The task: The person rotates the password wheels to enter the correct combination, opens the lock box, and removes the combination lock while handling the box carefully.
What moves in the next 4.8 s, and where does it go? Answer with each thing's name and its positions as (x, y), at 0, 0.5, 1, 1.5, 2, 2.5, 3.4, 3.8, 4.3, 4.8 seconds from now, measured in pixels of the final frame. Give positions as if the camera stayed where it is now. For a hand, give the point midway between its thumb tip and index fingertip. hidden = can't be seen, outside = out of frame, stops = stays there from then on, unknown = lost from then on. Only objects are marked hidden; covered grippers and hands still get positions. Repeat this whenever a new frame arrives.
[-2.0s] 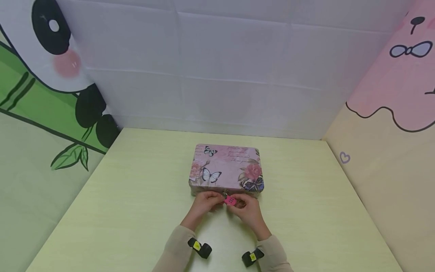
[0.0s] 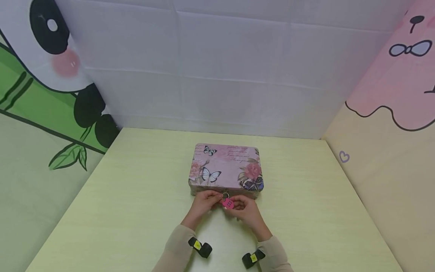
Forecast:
right hand: (222, 205) (225, 198) (223, 196) (222, 197) (223, 197) (222, 197) (223, 198) (224, 198) (226, 198) (231, 200)

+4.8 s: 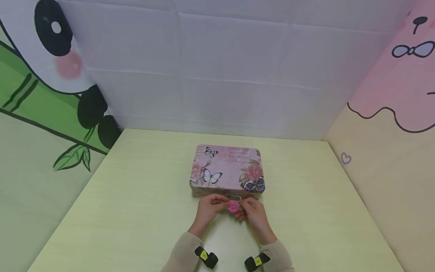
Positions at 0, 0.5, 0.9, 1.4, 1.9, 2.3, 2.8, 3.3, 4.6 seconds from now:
pink combination padlock: (234, 206) (243, 209) (251, 212) (257, 215) (262, 218) (264, 219) (267, 221) stops
left hand: (222, 201) (232, 208) (242, 211) (248, 214) (253, 217) (255, 219) (258, 221) stops
right hand: (232, 202) (240, 205) (248, 206) (254, 209) (259, 212) (263, 214) (265, 215) stops

